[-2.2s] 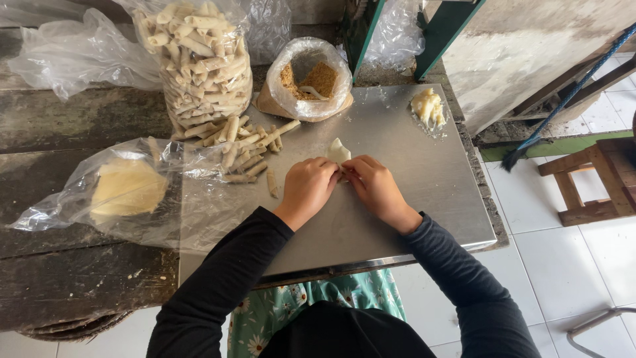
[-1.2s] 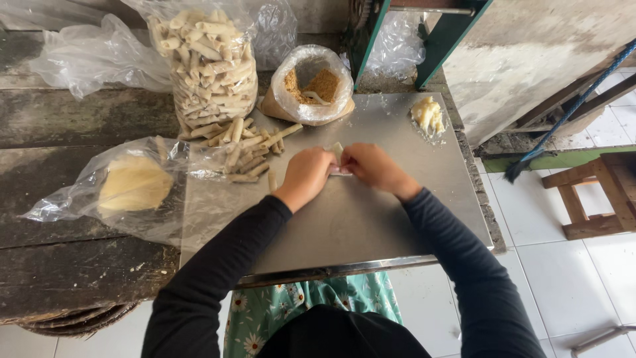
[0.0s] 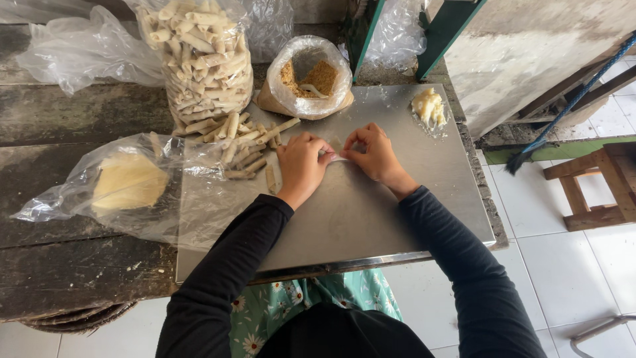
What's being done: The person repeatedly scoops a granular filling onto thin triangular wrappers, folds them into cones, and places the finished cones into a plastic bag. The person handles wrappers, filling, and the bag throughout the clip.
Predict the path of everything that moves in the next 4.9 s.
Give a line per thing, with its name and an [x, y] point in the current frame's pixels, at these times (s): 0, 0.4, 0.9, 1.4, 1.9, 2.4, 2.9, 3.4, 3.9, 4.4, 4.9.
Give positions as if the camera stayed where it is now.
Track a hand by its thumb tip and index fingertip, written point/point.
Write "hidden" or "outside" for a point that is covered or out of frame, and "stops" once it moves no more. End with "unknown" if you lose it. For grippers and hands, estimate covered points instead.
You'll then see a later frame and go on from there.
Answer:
rolled pastry wrapper: [337, 155] [335, 157] [336, 152] [335, 155] [334, 139] [314, 140] [243, 115] hidden hidden hidden hidden
single pastry roll: [156, 145] [156, 145] [156, 145] [156, 145] [156, 145] [156, 145] [156, 145] [159, 90] [162, 24] outside hidden
large clear bag of pastry rolls: [202, 64] [202, 64] [202, 64] [202, 64] [202, 64] [202, 64] [202, 64] [202, 64] [202, 64] [202, 64] [202, 42]
handful of pastry rolls: [237, 140] [237, 140] [237, 140] [237, 140] [237, 140] [237, 140] [237, 140] [237, 140] [222, 139] [241, 126] outside
left hand: [334, 155]/[330, 155] [332, 158]/[330, 158] [332, 153]/[331, 153] [324, 146]/[322, 133] [320, 151]/[325, 133] [285, 200]/[268, 183] [232, 256]/[237, 252] [144, 115]/[139, 108] [168, 140]/[157, 126] outside outside
right hand: [343, 155]/[348, 150] [343, 158]/[344, 154] [343, 155]/[344, 150] [345, 156]/[336, 151] [360, 142]/[338, 122] [323, 141]/[320, 138] [257, 123]/[242, 111] [231, 163]/[224, 121] [245, 156]/[220, 129] [247, 144]/[232, 116] outside

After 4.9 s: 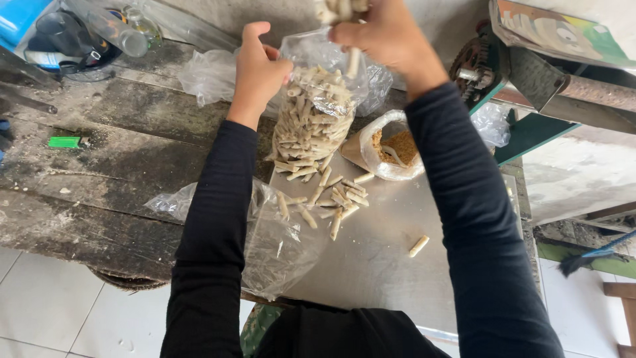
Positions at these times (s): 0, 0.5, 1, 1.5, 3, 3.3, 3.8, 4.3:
handful of pastry rolls: [343, 16] [316, 56] [314, 84] hidden hidden hidden hidden hidden
handful of pastry rolls: hidden hidden hidden hidden [320, 172] [342, 56] hidden hidden
handful of pastry rolls: [345, 197] [345, 197] [345, 197] [345, 197] [345, 229] [366, 218] [357, 15] hidden
left hand: [285, 65]/[269, 32] [296, 45]/[292, 33] [273, 69]/[273, 67] [286, 64]/[283, 44] [320, 176]/[318, 159] [331, 75]/[331, 60] [316, 59]/[305, 35] unknown
right hand: [332, 41]/[330, 14] [303, 76]/[302, 47] [316, 87]/[311, 87] [359, 97]/[362, 95] [356, 233]/[345, 215] [371, 211]/[362, 203] [347, 7]/outside [356, 137]/[353, 115]

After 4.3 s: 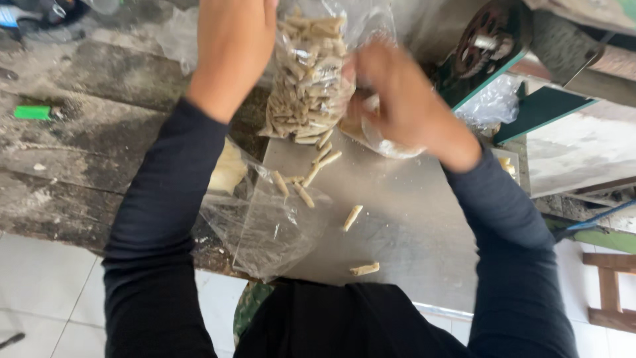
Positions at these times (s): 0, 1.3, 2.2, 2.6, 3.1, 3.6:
handful of pastry rolls: [293, 187] [308, 198] [321, 199] [266, 134] [333, 20] hidden
few pastry rolls: [324, 155] [314, 165] [320, 181] [300, 155] stops
right hand: [355, 121]/[352, 96] [322, 167]/[316, 148] [334, 185]/[327, 173] [317, 169]/[306, 147] [312, 169]/[303, 153] [317, 171]/[310, 153]

